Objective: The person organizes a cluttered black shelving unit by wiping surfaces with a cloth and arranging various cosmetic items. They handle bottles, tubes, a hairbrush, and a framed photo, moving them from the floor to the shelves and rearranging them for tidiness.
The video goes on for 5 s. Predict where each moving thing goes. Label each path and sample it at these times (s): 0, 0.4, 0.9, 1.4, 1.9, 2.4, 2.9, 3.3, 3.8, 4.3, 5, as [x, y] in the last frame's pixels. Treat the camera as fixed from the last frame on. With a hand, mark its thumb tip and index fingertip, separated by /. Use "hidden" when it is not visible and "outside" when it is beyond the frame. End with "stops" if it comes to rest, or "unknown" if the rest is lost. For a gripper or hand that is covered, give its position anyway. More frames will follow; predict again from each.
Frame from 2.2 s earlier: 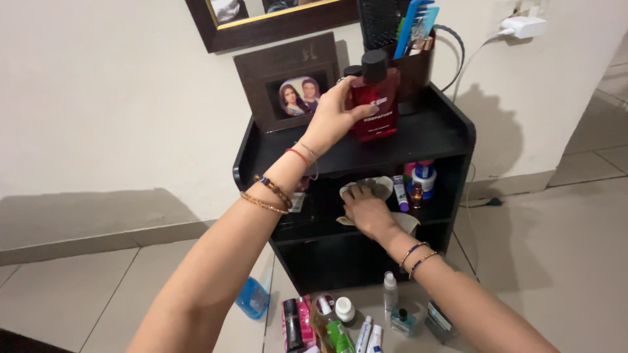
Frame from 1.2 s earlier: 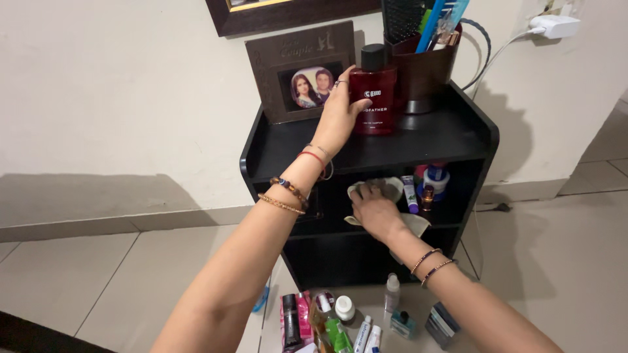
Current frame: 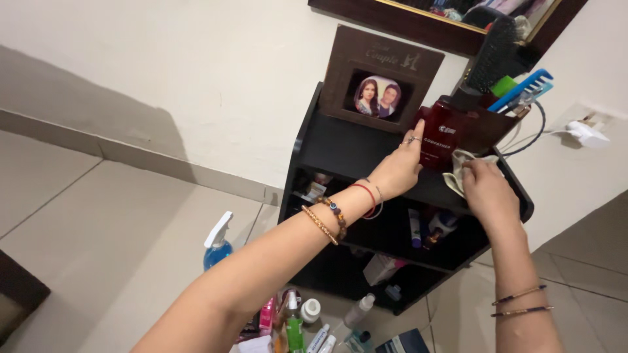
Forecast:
cream cleaning cloth: [459, 175] [443, 179] [445, 184] [474, 199] [450, 190] [448, 188] [450, 184] [471, 187] [385, 156] [343, 169] [432, 232]
red Godfather perfume bottle: [442, 135] [431, 136] [440, 137] [482, 145] [466, 132] [460, 124] [443, 143] stops
red DGZ perfume bottle: [420, 123] [420, 123] [421, 123] [436, 131] [423, 132] [425, 132] [424, 140] stops
left hand: [418, 167]/[417, 120] [411, 164]/[413, 127] [410, 160]/[416, 128] [426, 133]/[418, 110] [412, 134]/[406, 110] [410, 139]/[404, 110] [402, 151]/[394, 118] [357, 198]/[358, 169] [322, 158]/[323, 134] [321, 159]/[323, 137] [320, 160]/[316, 151]
right hand: [468, 170]/[467, 166] [451, 159]/[459, 143] [436, 155]/[447, 148] [465, 168]/[477, 154] [442, 150]/[469, 147] [447, 156]/[459, 152] [451, 167]/[459, 148] [463, 185]/[469, 187] [356, 152]/[358, 140] [343, 186]/[335, 160] [435, 217]/[439, 210]

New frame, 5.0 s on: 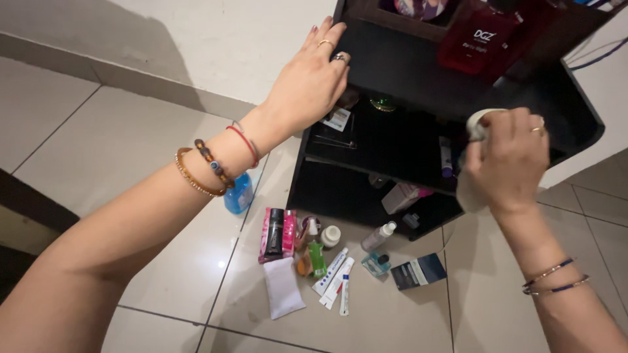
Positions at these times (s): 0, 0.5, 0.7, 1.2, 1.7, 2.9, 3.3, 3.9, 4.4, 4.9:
cream cleaning cloth: [475, 157] [374, 135] [376, 126] [409, 130] [387, 148] [365, 175] [359, 152] [427, 195] [441, 213] [374, 181]
small tube with purple cap: [446, 157] [446, 157] [446, 157] [446, 157] [446, 157] [446, 157] [446, 157] [427, 150] [431, 156] [360, 129]
left hand: [345, 71]/[340, 60] [342, 74]/[347, 57] [353, 86]/[361, 68] [343, 197]/[360, 163] [333, 177]/[354, 151] [304, 189]/[305, 171] [324, 190]/[325, 185] [352, 195]/[365, 152] [343, 195]/[363, 150] [345, 190]/[356, 157]
right hand: [479, 139]/[487, 131] [363, 154]/[361, 136] [364, 141]/[361, 125] [394, 131]/[401, 120] [372, 165]/[375, 149] [358, 156]/[351, 140] [356, 187]/[342, 156] [426, 156]/[427, 154] [434, 174]/[443, 173] [359, 140]/[372, 141]

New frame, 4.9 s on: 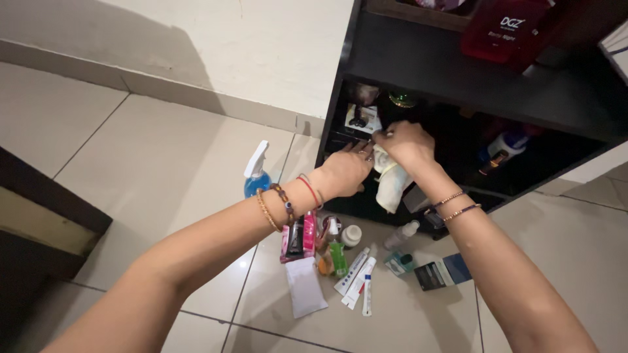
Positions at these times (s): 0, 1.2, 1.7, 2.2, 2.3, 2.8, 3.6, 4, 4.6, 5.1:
cream cleaning cloth: [391, 178] [424, 136] [460, 174] [511, 176] [502, 187] [474, 181] [447, 167] [442, 184] [442, 174] [442, 174]
small amber and gold bottle: [494, 162] [494, 162] [494, 162] [500, 155] [493, 153] [461, 142] [421, 130] [419, 127] stops
left hand: [361, 188]/[372, 154] [380, 171]/[382, 141] [410, 178]/[416, 147] [498, 159]/[497, 143] [495, 159]/[502, 142] [456, 153]/[457, 130] [418, 141]/[416, 121] [417, 137]/[416, 118] stops
right hand: [374, 137]/[388, 137] [410, 143]/[410, 125] [467, 193]/[458, 177] [513, 192]/[520, 179] [504, 194]/[509, 178] [479, 185]/[477, 174] [450, 149]/[449, 147] [432, 150]/[435, 127] [508, 141]/[543, 130] [495, 126]/[518, 126]

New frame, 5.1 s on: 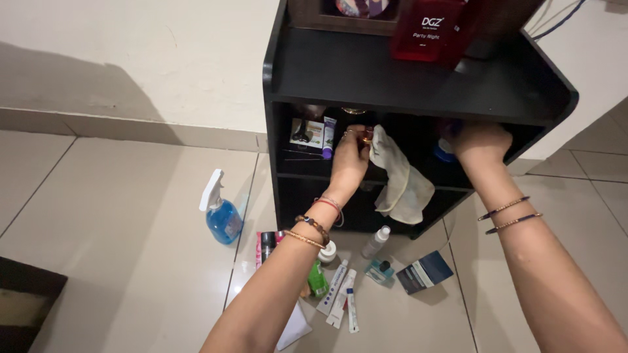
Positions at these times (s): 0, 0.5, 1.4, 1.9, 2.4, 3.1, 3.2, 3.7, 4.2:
cream cleaning cloth: [400, 178] [400, 178] [400, 178] [400, 178] [400, 178] [387, 201] [380, 208] [324, 222] [322, 196]
white jar with blue top: [451, 134] [419, 132] [403, 135] stops
round blue Nivea tin: [444, 152] [442, 152] [439, 151] [435, 156] [355, 175] [329, 192] [328, 192] [319, 202] [314, 190]
left hand: [365, 147]/[365, 130] [363, 149]/[362, 130] [361, 152]/[362, 131] [358, 151]/[359, 128] [351, 187]/[355, 178] [332, 200]/[333, 186] [331, 201]/[331, 187] [327, 203]/[332, 199] [295, 182]/[323, 185]
right hand: [444, 124]/[466, 120] [411, 133]/[434, 128] [433, 163]/[458, 126] [427, 170]/[447, 146] [352, 193]/[363, 158] [394, 183]/[399, 164] [382, 188]/[387, 165] [333, 200]/[307, 187] [324, 211]/[312, 168]

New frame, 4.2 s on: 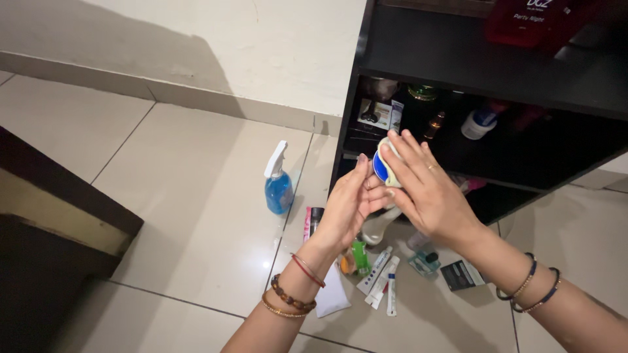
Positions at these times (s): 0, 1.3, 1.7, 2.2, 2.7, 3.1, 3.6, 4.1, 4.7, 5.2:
cream cleaning cloth: [389, 175] [372, 182] [369, 187] [441, 189] [495, 202] [500, 192] [500, 200] [443, 145] [437, 165] [499, 163]
round blue Nivea tin: [381, 168] hidden [357, 181] [375, 192] [379, 198] [380, 196] [380, 201] [390, 208] [389, 210] [384, 208]
left hand: [360, 159]/[388, 165] [366, 166]/[384, 154] [346, 158]/[379, 157] [361, 168]/[384, 168] [368, 176]/[390, 178] [366, 173]/[392, 176] [370, 179]/[393, 181] [384, 186]/[407, 190] [384, 188]/[406, 192] [379, 186]/[401, 190]
right hand: [389, 190]/[384, 145] [400, 202]/[368, 173] [391, 206]/[366, 180] [465, 186]/[443, 165] [503, 168]/[497, 140] [516, 172]/[514, 160] [502, 179]/[486, 164] [460, 159]/[447, 150] [428, 174]/[429, 156] [501, 179]/[504, 162]

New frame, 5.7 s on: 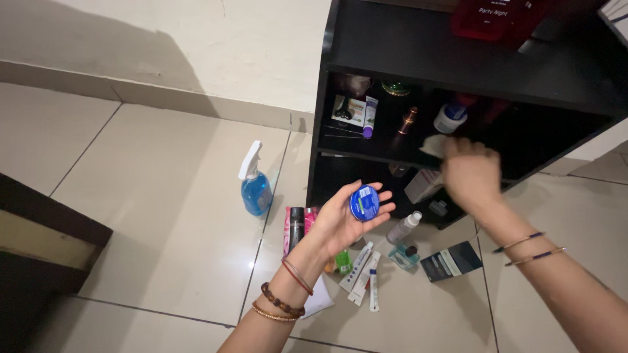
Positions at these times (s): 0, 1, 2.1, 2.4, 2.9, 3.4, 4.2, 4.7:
cream cleaning cloth: [442, 148] [382, 139] [458, 146] [414, 148] [398, 151] [416, 159] stops
right hand: [448, 163]/[451, 149] [391, 155]/[386, 137] [455, 157]/[463, 150] [421, 163]/[420, 151] [401, 160]/[401, 135] [454, 139]/[469, 119] [443, 128]/[449, 96] [454, 134]/[440, 115]

